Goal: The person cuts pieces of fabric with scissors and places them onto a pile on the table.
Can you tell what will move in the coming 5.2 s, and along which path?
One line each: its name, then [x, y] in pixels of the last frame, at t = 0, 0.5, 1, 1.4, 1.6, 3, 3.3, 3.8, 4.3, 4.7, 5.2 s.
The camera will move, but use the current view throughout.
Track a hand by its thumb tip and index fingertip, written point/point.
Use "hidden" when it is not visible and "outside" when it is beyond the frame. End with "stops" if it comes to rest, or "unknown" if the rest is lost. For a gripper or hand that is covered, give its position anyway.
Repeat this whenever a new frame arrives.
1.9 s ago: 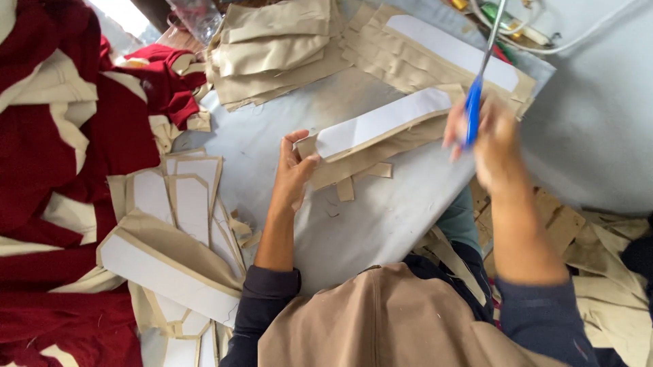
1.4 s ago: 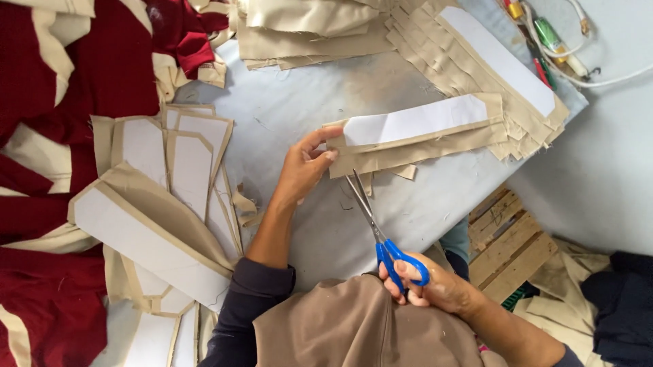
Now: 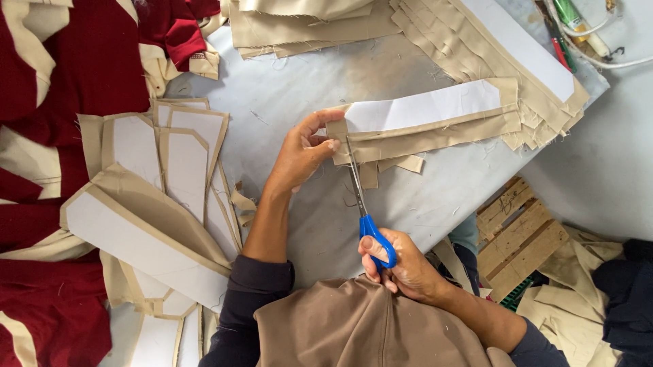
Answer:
blue-handled scissors: [362, 207] [361, 196] [360, 197] [361, 194] [359, 188] [356, 190] [357, 191] [355, 181] [353, 176] [356, 180] [420, 186]
beige collar piece with white interfacing: [423, 117] [426, 120] [426, 118] [428, 120] [427, 121] [426, 120] [426, 120] [427, 119] [426, 118] [429, 119] [437, 118]
small beige fabric strip: hidden hidden hidden hidden hidden hidden hidden hidden hidden [330, 137] [385, 150]
left hand: [337, 144]/[346, 116] [344, 149]/[346, 114] [342, 149]/[342, 112] [343, 153]/[338, 103] [343, 154]/[338, 100] [336, 141]/[338, 111] [336, 140]/[335, 107] [335, 141]/[331, 105] [332, 142]/[327, 108] [321, 138]/[316, 105] [360, 139]/[340, 133]
right hand: [363, 239]/[362, 253] [365, 218]/[354, 241] [360, 222]/[358, 242] [363, 214]/[356, 234] [361, 207]/[353, 228] [350, 211]/[354, 231] [350, 213]/[353, 232] [355, 197]/[351, 220] [349, 196]/[350, 217] [352, 200]/[354, 220] [407, 215]/[409, 230]

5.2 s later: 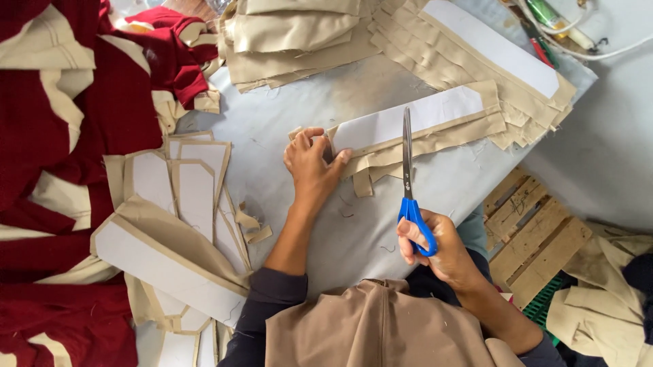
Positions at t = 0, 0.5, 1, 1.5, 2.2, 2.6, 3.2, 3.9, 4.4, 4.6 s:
blue-handled scissors: [408, 191] [439, 205] [389, 227] [383, 221] [381, 219] [381, 221] [401, 179] [494, 144] [439, 142] [466, 138]
beige collar piece with white interfacing: [413, 125] [305, 222] [336, 217] [330, 222] [330, 217] [329, 218] [343, 222] [428, 135] [340, 154] [328, 156]
left hand: [350, 152]/[330, 149] [208, 246]/[197, 234] [344, 173]/[329, 186] [340, 175]/[333, 183] [343, 179]/[338, 176] [338, 175]/[334, 173] [356, 179]/[352, 168] [424, 221]/[408, 172] [344, 159]/[350, 157] [340, 155]/[338, 139]
right hand: [398, 220]/[402, 234] [425, 259]/[418, 235] [393, 285]/[389, 265] [408, 246]/[384, 258] [376, 266]/[380, 260] [375, 262]/[385, 261] [355, 229]/[367, 217] [414, 155]/[420, 151] [388, 162]/[384, 158] [393, 160]/[403, 156]

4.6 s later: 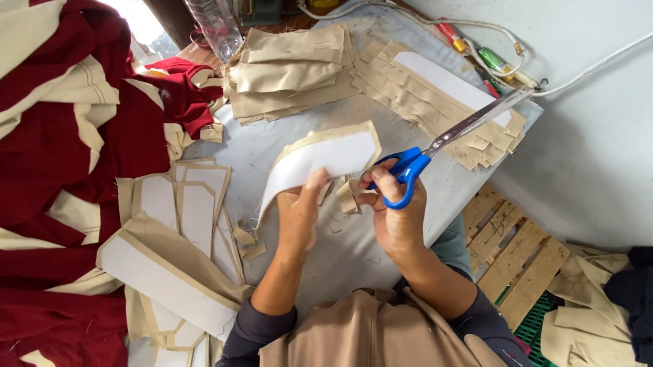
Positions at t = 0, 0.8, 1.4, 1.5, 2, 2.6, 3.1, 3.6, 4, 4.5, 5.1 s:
blue-handled scissors: [432, 149] [406, 117] [389, 198] [394, 196] [362, 232] [368, 233] [368, 233] [411, 187] [439, 178] [511, 151] [391, 226]
beige collar piece with white interfacing: [318, 160] [318, 160] [310, 183] [312, 178] [275, 151] [272, 155] [274, 155] [309, 162] [353, 182] [376, 178] [335, 134]
left hand: [329, 164]/[328, 153] [329, 183]/[328, 165] [319, 166]/[346, 186] [320, 165]/[330, 170] [296, 158]/[301, 149] [288, 162]/[313, 167] [288, 163]/[313, 167] [332, 172]/[330, 161] [314, 163]/[319, 159] [282, 175]/[269, 136] [292, 163]/[290, 150]
right hand: [374, 168]/[382, 166] [388, 145]/[399, 147] [374, 191]/[377, 178] [370, 201]/[378, 189] [362, 272]/[368, 270] [368, 270]/[378, 269] [368, 266]/[382, 270] [385, 224]/[385, 219] [392, 214]/[409, 224] [459, 185]/[464, 187] [392, 238]/[387, 237]

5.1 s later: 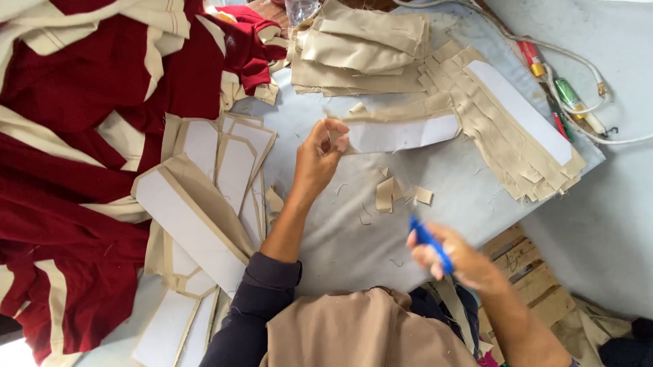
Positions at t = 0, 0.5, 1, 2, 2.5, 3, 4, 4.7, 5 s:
blue-handled scissors: [423, 234] [387, 223] [386, 220] [386, 219] [391, 227] [521, 158] [475, 125] [487, 117] [499, 110]
beige collar piece with white interfacing: [396, 127] [386, 141] [383, 145] [387, 147] [387, 146] [395, 185] [374, 204] [372, 172] [362, 159]
left hand: [343, 145]/[346, 132] [343, 163]/[355, 126] [342, 171]/[361, 134] [346, 173]/[364, 136] [340, 173]/[356, 133] [391, 208]/[385, 154] [349, 181]/[361, 179] [390, 202]/[419, 185] [364, 148]/[384, 138]
right hand: [422, 246]/[416, 244] [391, 265]/[391, 260] [387, 257]/[392, 257] [381, 254]/[393, 257] [384, 260]/[395, 261] [426, 216]/[454, 171] [477, 180]/[438, 158] [426, 162]/[436, 149] [433, 149]/[447, 136]

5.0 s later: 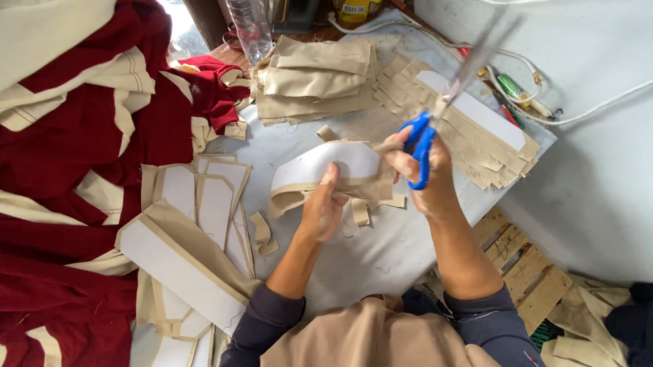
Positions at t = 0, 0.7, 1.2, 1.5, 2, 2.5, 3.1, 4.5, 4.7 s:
blue-handled scissors: [437, 110] [370, 216] [370, 215] [370, 214] [372, 209] [374, 204] [375, 210] [389, 206] [384, 214]
beige collar piece with white interfacing: [329, 173] [291, 161] [295, 165] [293, 164] [304, 170] [309, 177] [310, 175] [304, 171] [301, 176]
left hand: [330, 163]/[348, 151] [305, 162]/[306, 152] [306, 166]/[304, 155] [304, 164]/[304, 154] [326, 162]/[323, 147] [333, 164]/[330, 150] [328, 162]/[331, 151] [336, 166]/[321, 153] [332, 171]/[322, 157]
right hand: [387, 153]/[399, 140] [376, 250]/[366, 253] [367, 245]/[374, 255] [369, 248]/[377, 254] [367, 245]/[373, 245] [367, 238]/[371, 245] [366, 240]/[377, 249] [375, 239]/[381, 243] [378, 249]/[385, 252]

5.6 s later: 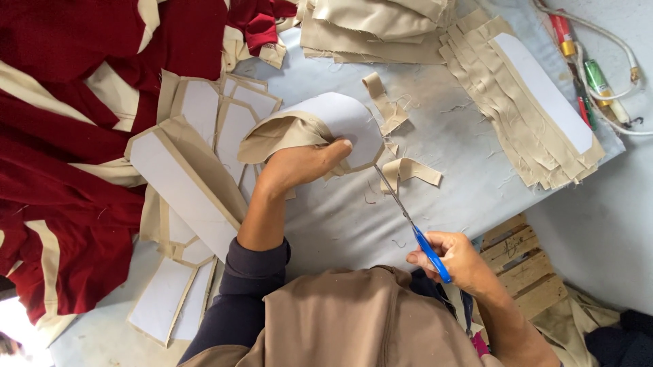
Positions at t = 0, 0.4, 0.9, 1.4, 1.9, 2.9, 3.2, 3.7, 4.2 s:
blue-handled scissors: [410, 221] [410, 221] [429, 225] [449, 227] [532, 242] [588, 122] [621, 123] [552, 101] [608, 82]
beige collar piece with white interfacing: [318, 124] [320, 125] [312, 119] [175, 170] [186, 172] stops
beige collar piece with white interfacing: [542, 95] [542, 95] [542, 95] [542, 95] [542, 95] [542, 95] [542, 95] [554, 95] [587, 105]
left hand: [358, 162]/[344, 142] [364, 148]/[352, 138] [349, 134]/[349, 145] [200, 251]/[194, 239] [286, 238]/[250, 210] [275, 241]/[245, 217] [289, 218]/[264, 193] [276, 244]/[246, 223] [290, 246]/[267, 219]
right hand: [405, 259]/[420, 265] [404, 257]/[420, 262] [422, 257]/[441, 269] [439, 254]/[450, 271] [502, 262]/[508, 283] [553, 153]/[596, 144] [587, 149]/[626, 143] [554, 133]/[567, 128] [593, 103]/[611, 110]

